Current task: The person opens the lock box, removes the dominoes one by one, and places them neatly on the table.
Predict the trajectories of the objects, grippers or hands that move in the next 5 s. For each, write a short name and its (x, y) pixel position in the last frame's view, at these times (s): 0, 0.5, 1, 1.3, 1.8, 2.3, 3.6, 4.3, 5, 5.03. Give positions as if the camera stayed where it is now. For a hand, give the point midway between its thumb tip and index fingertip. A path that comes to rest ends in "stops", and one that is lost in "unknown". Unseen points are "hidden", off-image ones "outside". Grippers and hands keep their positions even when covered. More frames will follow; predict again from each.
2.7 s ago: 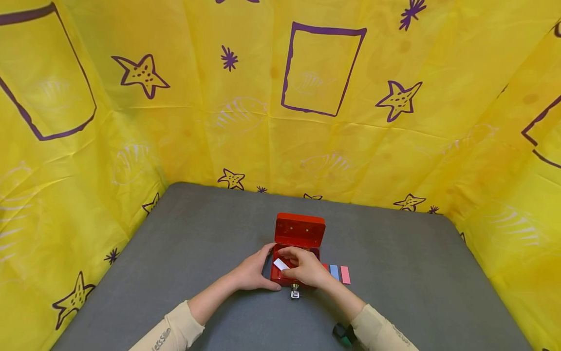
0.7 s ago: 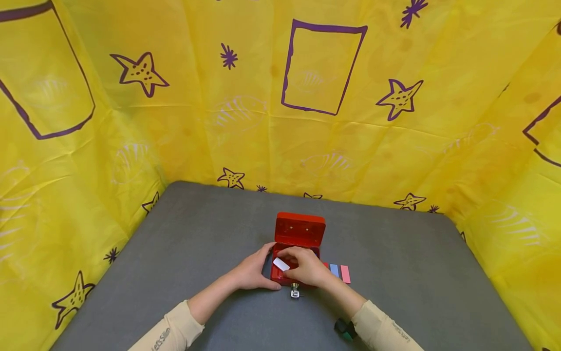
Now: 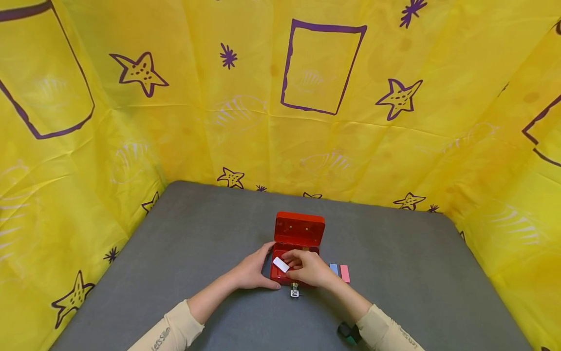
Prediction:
white domino: (280, 264) (279, 265) (279, 265) (279, 265) (279, 265) (280, 265) (307, 263) (331, 265) (355, 269) (356, 269)
right hand: (280, 269) (278, 269) (276, 266) (275, 267) (274, 267) (276, 268) (302, 266) (327, 269) (352, 271) (353, 271)

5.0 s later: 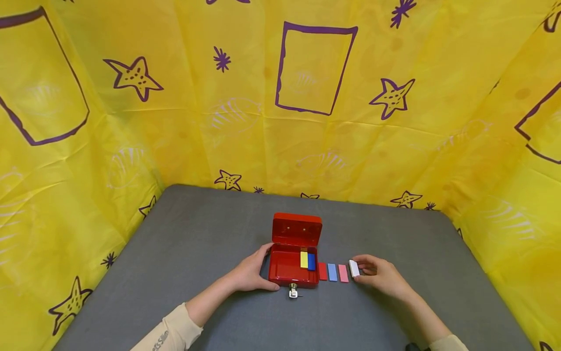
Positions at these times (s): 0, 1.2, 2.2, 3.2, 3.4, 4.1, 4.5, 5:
right hand: (351, 271) (351, 278) (351, 275) (351, 267) (349, 266) (336, 262) (325, 259) (311, 258)

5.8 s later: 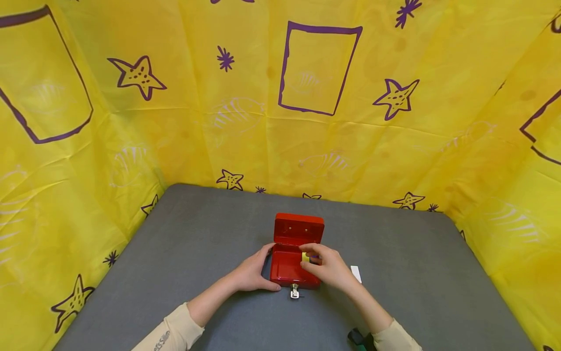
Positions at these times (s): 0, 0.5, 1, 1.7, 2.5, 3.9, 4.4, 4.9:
yellow domino: (305, 258) (305, 258) (306, 259) (305, 260) (298, 265) (287, 268) (282, 269) (279, 270)
right hand: (297, 259) (295, 259) (295, 261) (294, 262) (287, 267) (277, 272) (272, 273) (270, 273)

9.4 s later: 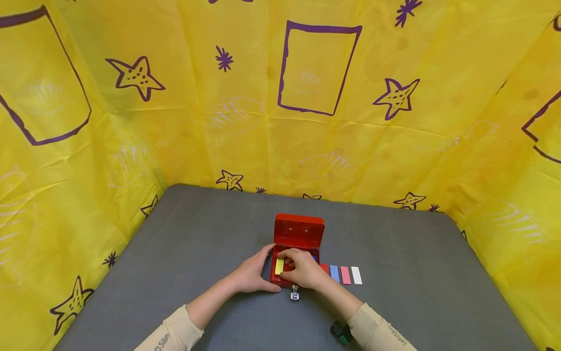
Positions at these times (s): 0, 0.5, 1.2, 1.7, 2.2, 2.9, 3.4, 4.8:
yellow domino: (280, 266) (281, 265) (287, 264) (293, 264) (298, 263) (308, 263) (317, 262) (353, 266)
right hand: (275, 268) (276, 267) (283, 267) (289, 267) (295, 265) (306, 265) (315, 264) (352, 268)

